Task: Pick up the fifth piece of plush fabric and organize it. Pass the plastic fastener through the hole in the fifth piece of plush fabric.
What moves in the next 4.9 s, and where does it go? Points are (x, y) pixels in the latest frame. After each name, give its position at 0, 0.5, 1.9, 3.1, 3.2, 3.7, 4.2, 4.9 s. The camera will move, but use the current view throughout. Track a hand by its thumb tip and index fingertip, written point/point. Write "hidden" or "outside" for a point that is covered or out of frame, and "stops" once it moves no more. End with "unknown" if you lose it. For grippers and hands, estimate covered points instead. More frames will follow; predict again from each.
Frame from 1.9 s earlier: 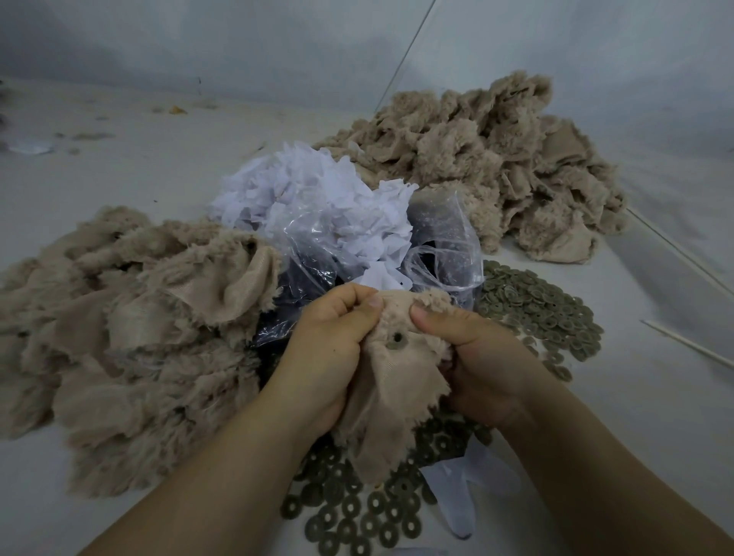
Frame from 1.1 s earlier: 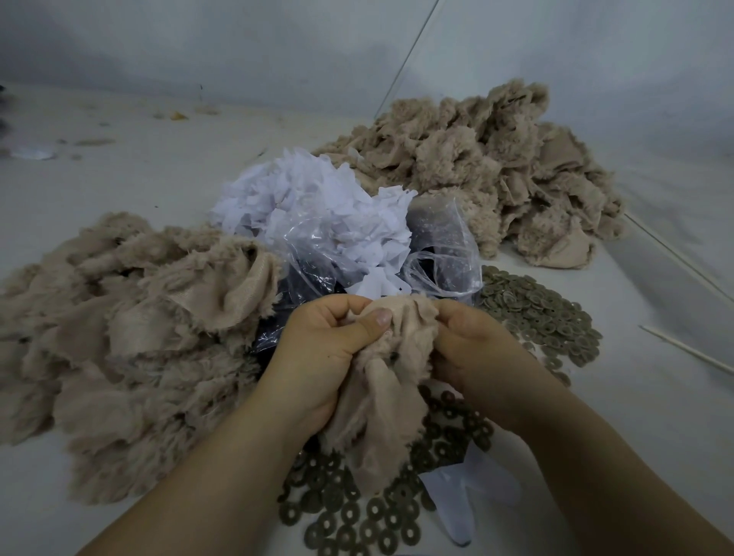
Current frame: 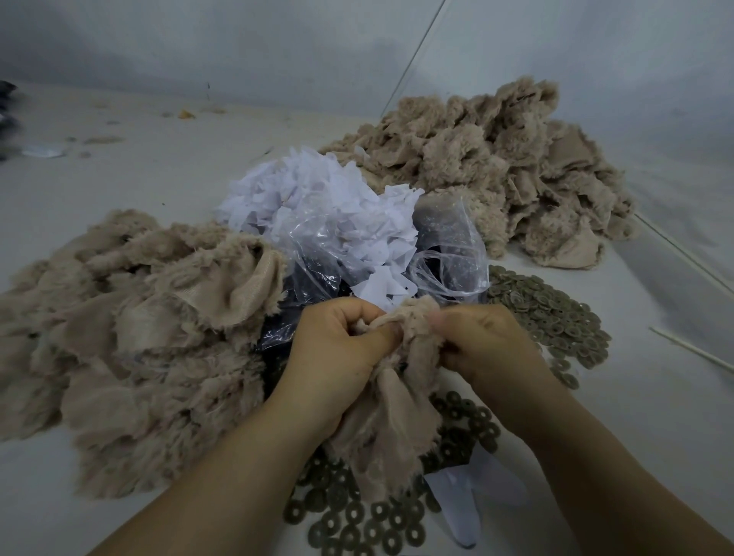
tan plush fabric piece: (390, 395) (394, 395) (395, 397) (406, 397) (405, 400) (399, 402) (396, 399) (402, 400)
left hand: (403, 323)/(398, 335) (404, 325)/(399, 332) (413, 329)/(408, 330) (415, 338)/(414, 332) (414, 337)/(406, 339) (403, 342)/(396, 341) (394, 331)/(385, 329) (403, 334)/(399, 333)
right hand: (417, 314)/(443, 356) (413, 322)/(402, 326) (414, 319)/(411, 328) (416, 328)/(404, 319) (422, 330)/(421, 326) (418, 288)/(415, 277) (389, 288)/(377, 279) (439, 287)/(454, 291)

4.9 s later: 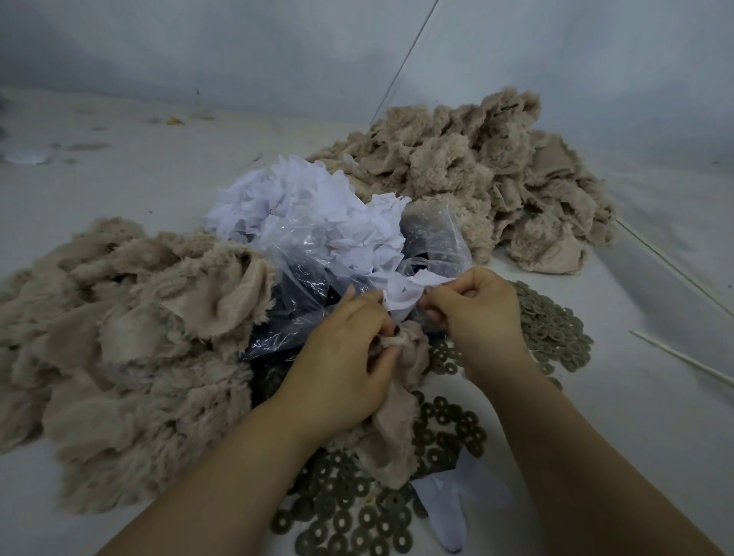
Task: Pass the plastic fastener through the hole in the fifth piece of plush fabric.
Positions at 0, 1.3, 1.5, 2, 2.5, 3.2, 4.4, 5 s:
tan plush fabric piece: (390, 407) (397, 421) (400, 417) (405, 415) (413, 420) (429, 419) (425, 418) (422, 417)
white fabric strip with holes: (411, 289) (401, 302) (409, 301) (433, 286) (430, 296) (421, 299) (432, 333) (432, 331)
left hand: (390, 341)/(387, 340) (405, 350)/(397, 353) (407, 352)/(404, 348) (416, 347)/(405, 352) (414, 343)/(402, 350) (428, 362)/(418, 358) (417, 352)/(414, 346) (418, 345)/(413, 345)
right hand: (426, 294)/(441, 298) (412, 298)/(408, 289) (419, 296)/(410, 283) (454, 278)/(444, 285) (460, 276)/(447, 279) (439, 288)/(435, 294) (416, 327)/(416, 323) (473, 305)/(456, 325)

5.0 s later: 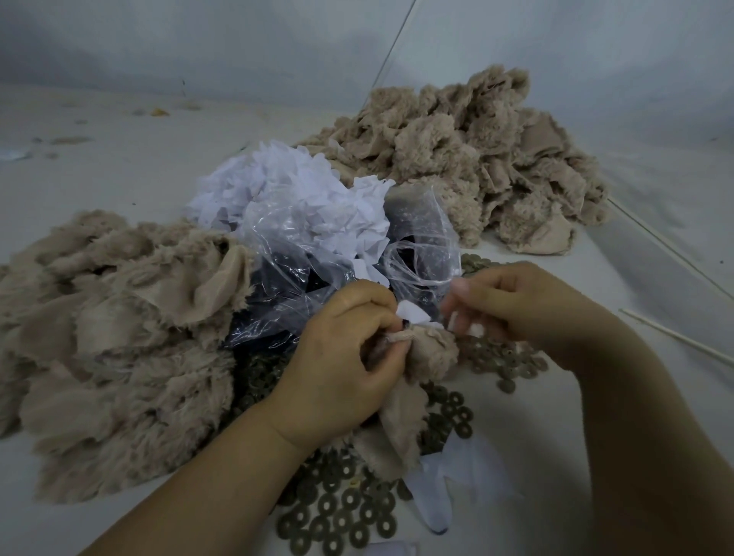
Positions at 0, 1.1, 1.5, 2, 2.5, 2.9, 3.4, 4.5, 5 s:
tan plush fabric piece: (404, 399) (402, 402) (397, 401) (392, 416) (389, 414) (386, 411) (386, 397) stops
white fabric strip with holes: (413, 313) (416, 298) (425, 304) (409, 340) (414, 345) (404, 351) (415, 358) (420, 341) (421, 347)
left hand: (399, 327)/(394, 328) (404, 340)/(396, 342) (396, 334)/(392, 333) (392, 327)/(397, 315) (386, 321)/(388, 321) (383, 318)/(385, 315) (377, 314)/(380, 310) (389, 325)/(389, 322) (386, 322)/(391, 319)
right hand: (451, 284)/(438, 306) (438, 252)/(425, 290) (443, 261)/(443, 283) (400, 299)/(409, 302) (408, 308)/(404, 306) (401, 305)/(388, 302) (392, 322)/(385, 302) (396, 295)/(392, 298) (399, 307)/(389, 305)

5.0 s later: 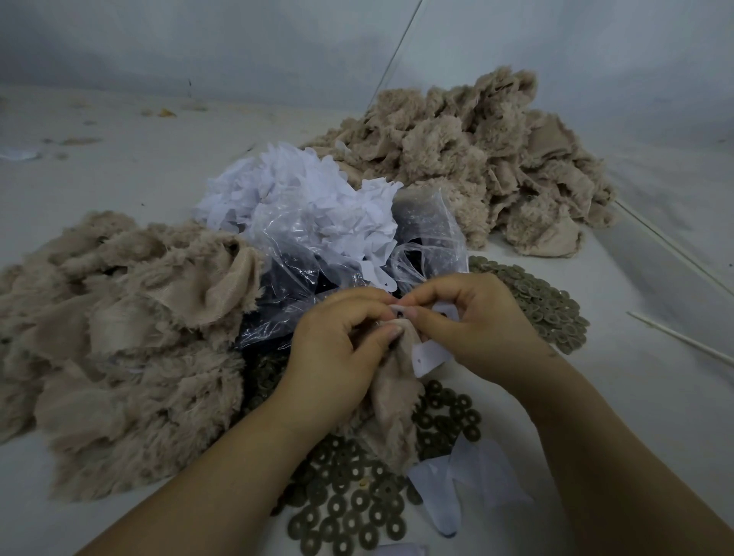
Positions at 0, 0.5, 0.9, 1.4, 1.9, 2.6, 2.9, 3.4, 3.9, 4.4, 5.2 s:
tan plush fabric piece: (390, 399) (389, 400) (389, 400) (389, 406) (386, 421) (384, 420) (384, 421) (382, 418) (380, 413) (380, 412) (378, 392)
white fabric strip with holes: (430, 350) (422, 351) (415, 351) (422, 361) (434, 394) (433, 392) (435, 392) (426, 394) (426, 394) (426, 388) (417, 368)
olive plastic washer: hidden hidden hidden hidden hidden hidden hidden (400, 317) (398, 318) (395, 318) (385, 303)
left hand: (395, 324)/(400, 321) (389, 321)/(396, 291) (390, 319)/(400, 291) (385, 318)/(389, 319) (399, 346)/(417, 345) (392, 339)/(409, 338) (391, 339)/(407, 340) (391, 335)/(396, 331) (392, 332)/(394, 330) (389, 326)/(391, 324) (382, 314)/(388, 311)
right hand: (407, 309)/(397, 308) (406, 314)/(400, 297) (403, 315)/(396, 309) (416, 296)/(404, 309) (433, 372)/(420, 367) (435, 373)/(449, 379) (427, 305)/(431, 314) (397, 310)/(395, 323) (393, 301)/(396, 320) (393, 300)/(391, 313) (391, 302)/(384, 294)

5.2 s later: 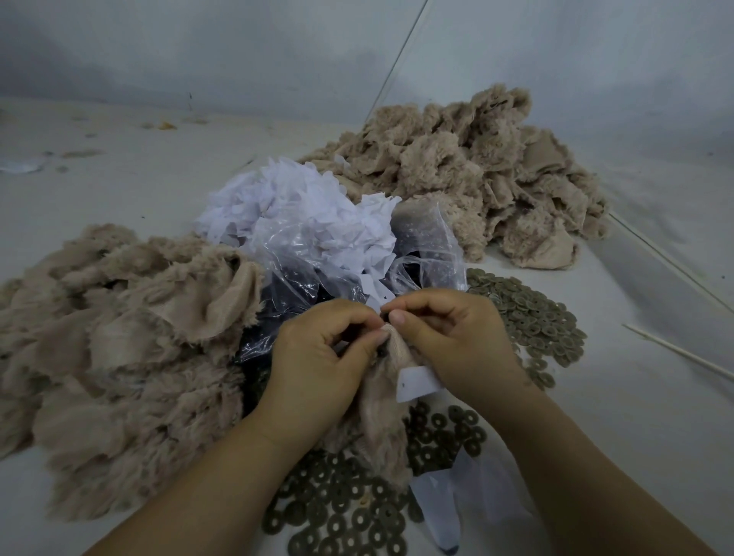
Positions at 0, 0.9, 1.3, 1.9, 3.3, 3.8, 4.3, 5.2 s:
tan plush fabric piece: (378, 407) (378, 411) (379, 414) (395, 380) (415, 381) (408, 363) (401, 356) (396, 370)
white fabric strip with holes: (417, 382) (415, 376) (405, 381) (413, 290) (400, 310) (414, 286) (417, 287) (396, 304)
left hand: (382, 328)/(388, 326) (375, 331)/(373, 331) (372, 326)/(367, 337) (373, 310)/(362, 315) (400, 329)/(416, 297) (394, 325)/(385, 307) (370, 305)/(375, 329) (382, 322)/(387, 335)
right hand: (391, 316)/(384, 308) (382, 324)/(380, 312) (384, 323)/(380, 318) (390, 345)/(389, 338) (411, 295)/(393, 319) (414, 301)/(395, 306) (420, 291)/(402, 303) (395, 331)/(376, 315)

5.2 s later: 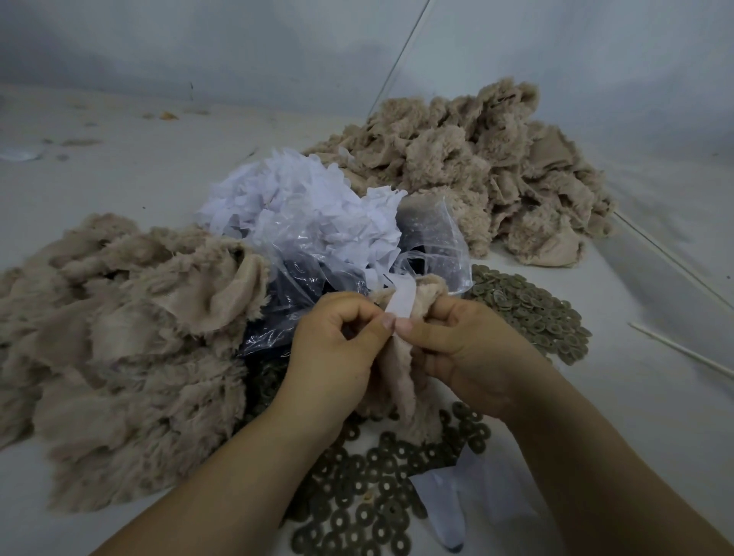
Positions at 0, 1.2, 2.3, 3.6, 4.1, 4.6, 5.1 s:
tan plush fabric piece: (401, 365) (405, 374) (389, 424) (413, 371) (413, 376) (399, 378) (404, 380)
white fabric strip with holes: (401, 298) (393, 305) (398, 373) (389, 311) (396, 308) (393, 315) (402, 312)
left hand: (387, 316)/(392, 329) (388, 315)/(380, 330) (392, 369)/(376, 381) (377, 308)/(380, 323) (395, 325)/(389, 331) (364, 301)/(377, 319) (387, 329)/(383, 322)
right hand: (401, 325)/(380, 310) (408, 309)/(381, 313) (315, 299)/(309, 295) (409, 345)/(388, 342) (408, 337)/(401, 347) (400, 335)/(380, 329) (406, 336)/(397, 343)

